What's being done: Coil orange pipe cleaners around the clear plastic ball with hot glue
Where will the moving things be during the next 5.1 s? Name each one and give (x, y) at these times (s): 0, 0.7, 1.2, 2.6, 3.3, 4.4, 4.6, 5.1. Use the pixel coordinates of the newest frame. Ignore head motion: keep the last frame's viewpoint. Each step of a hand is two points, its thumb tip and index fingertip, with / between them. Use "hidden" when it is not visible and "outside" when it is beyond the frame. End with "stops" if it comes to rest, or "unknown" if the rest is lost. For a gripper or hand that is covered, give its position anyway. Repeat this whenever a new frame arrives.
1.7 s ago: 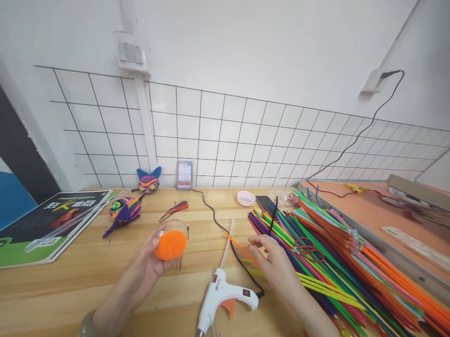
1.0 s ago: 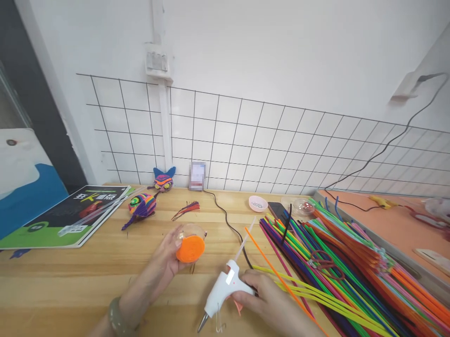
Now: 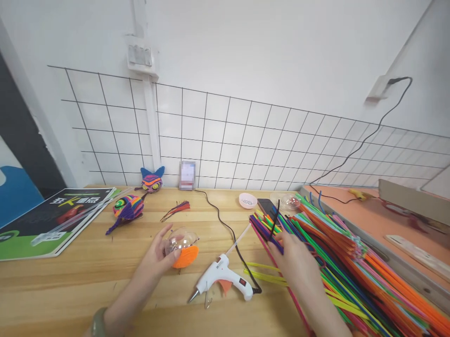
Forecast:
clear plastic ball with orange coil: (181, 249) (202, 276) (207, 283) (208, 292) (208, 294) (209, 291) stops
orange pipe cleaner: (309, 267) (262, 290) (264, 293) stops
left hand: (181, 243)/(172, 224) (198, 275)/(194, 240) (203, 287)/(201, 247) (204, 298)/(206, 259) (203, 299)/(207, 259) (205, 297)/(206, 259) stops
right hand: (271, 246)/(272, 248) (234, 283)/(220, 281) (233, 283)/(225, 290) (230, 297)/(215, 299) (226, 298)/(217, 306) (230, 301)/(217, 297) (232, 300)/(217, 296) (234, 301)/(218, 296)

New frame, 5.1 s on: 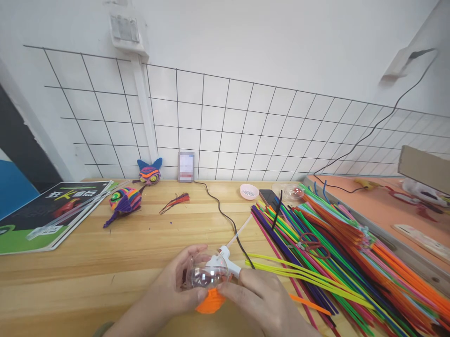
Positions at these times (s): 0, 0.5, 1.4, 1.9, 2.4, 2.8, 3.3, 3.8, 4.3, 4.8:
orange pipe cleaner: (266, 292) (265, 291) (265, 291) (266, 293) (266, 293) (265, 293) (264, 293) (264, 295) (263, 296) (259, 285)
left hand: (204, 290)/(207, 251) (204, 290)/(205, 250) (207, 286)/(212, 253) (209, 279)/(213, 255) (210, 286)/(213, 254) (207, 288)/(213, 253) (207, 291)/(210, 255) (205, 293)/(208, 253) (205, 290)/(209, 255) (201, 277)/(206, 252)
right hand: (234, 298)/(217, 291) (233, 299)/(217, 290) (234, 299)/(216, 286) (235, 297)/(217, 286) (236, 300)/(216, 287) (232, 300)/(216, 290) (231, 296)/(218, 293) (234, 291)/(223, 290) (232, 291)/(221, 294) (239, 289)/(223, 284)

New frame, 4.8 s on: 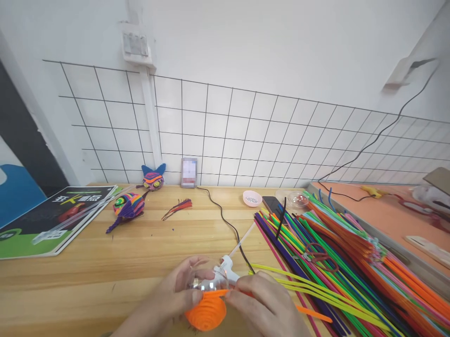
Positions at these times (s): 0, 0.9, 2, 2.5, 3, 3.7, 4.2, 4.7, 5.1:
left hand: (203, 289)/(209, 262) (208, 292)/(214, 267) (204, 291)/(213, 269) (208, 287)/(215, 273) (206, 283)/(211, 267) (203, 283)/(208, 264) (205, 278)/(213, 266) (205, 275)/(216, 272) (204, 275)/(212, 269)
right hand: (244, 304)/(226, 297) (240, 298)/(225, 297) (242, 293)/(224, 297) (243, 293)/(224, 298) (238, 299)/(224, 297) (238, 299)/(223, 294) (231, 315)/(224, 287) (224, 335)/(224, 283) (221, 329)/(222, 289)

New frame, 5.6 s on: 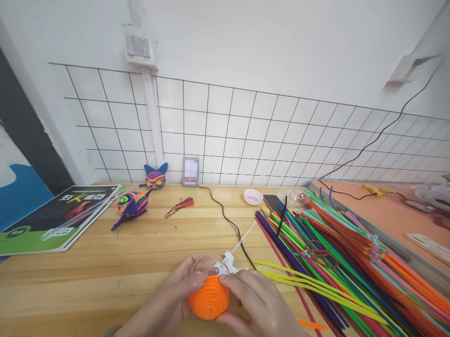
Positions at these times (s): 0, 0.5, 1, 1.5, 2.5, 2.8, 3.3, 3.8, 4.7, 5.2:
clear plastic ball with orange coil: (209, 291) (208, 294) (206, 296) (201, 290) (181, 251) (179, 247) (181, 248) (182, 248) (187, 269) (188, 272)
white hot glue gun: (226, 265) (226, 265) (226, 265) (226, 265) (221, 274) (221, 273) (222, 263) (249, 256) (244, 268) (242, 272)
orange pipe cleaner: (262, 302) (262, 302) (262, 301) (259, 291) (223, 217) (199, 211) (199, 211) (200, 206) (227, 231) (232, 234)
left hand: (206, 270)/(212, 265) (202, 263)/(213, 268) (207, 274)/(208, 264) (204, 273)/(205, 248) (174, 236)/(180, 228) (172, 236)/(179, 225) (173, 238)/(181, 231) (174, 238)/(183, 231) (181, 254)/(194, 239) (182, 257)/(195, 242)
right hand: (221, 318)/(223, 282) (221, 320)/(223, 284) (218, 323)/(217, 290) (216, 299)/(210, 279) (236, 264)/(233, 265) (230, 280)/(232, 284) (229, 270)/(233, 274) (240, 265)/(245, 273) (240, 277)/(239, 279) (239, 284)/(237, 282)

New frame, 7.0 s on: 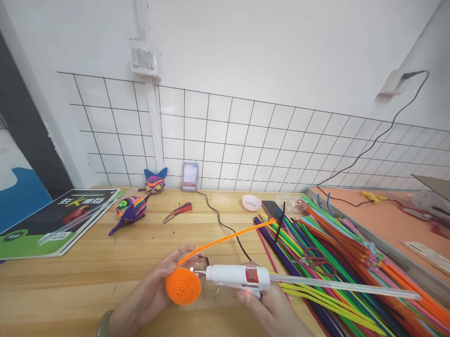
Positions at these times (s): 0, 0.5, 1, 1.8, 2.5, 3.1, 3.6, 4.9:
clear plastic ball with orange coil: (184, 280) (182, 277) (177, 262) (194, 289) (194, 285) (195, 284) (197, 284) (208, 286)
white hot glue gun: (239, 278) (239, 276) (228, 294) (229, 279) stops
orange pipe cleaner: (225, 239) (222, 236) (203, 218) (220, 274) (210, 279) (212, 279) (213, 277) (234, 298)
left hand: (178, 262)/(195, 248) (175, 260)/(191, 247) (169, 248)/(184, 239) (187, 279)/(200, 254) (181, 271)/(194, 248) (181, 270)/(195, 248) (182, 271)/(195, 248) (186, 262)/(204, 252)
right hand: (236, 290)/(231, 285) (236, 287)/(233, 287) (229, 282)/(248, 301) (242, 284)/(227, 270) (235, 291)/(218, 283) (232, 296)/(216, 283) (230, 296)/(215, 283) (220, 311)/(226, 275)

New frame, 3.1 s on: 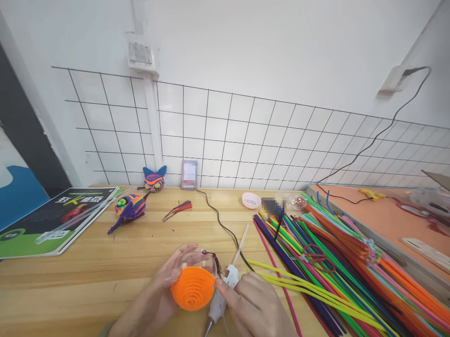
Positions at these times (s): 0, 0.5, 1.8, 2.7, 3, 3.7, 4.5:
clear plastic ball with orange coil: (195, 282) (197, 282) (208, 284) (206, 288) (205, 286) (200, 293) (198, 289)
orange pipe cleaner: (212, 277) (213, 275) (234, 295) (231, 299) (223, 287) hidden hidden
left hand: (181, 268)/(195, 246) (182, 269)/(194, 246) (185, 260)/(204, 250) (194, 263)/(205, 250) (184, 255)/(204, 252) (203, 282)/(208, 255) (203, 285)/(206, 255)
right hand: (232, 293)/(216, 281) (230, 293)/(215, 280) (220, 309)/(226, 272) (218, 310)/(220, 273) (220, 308)/(220, 272) (212, 309)/(204, 291) (215, 304)/(209, 285)

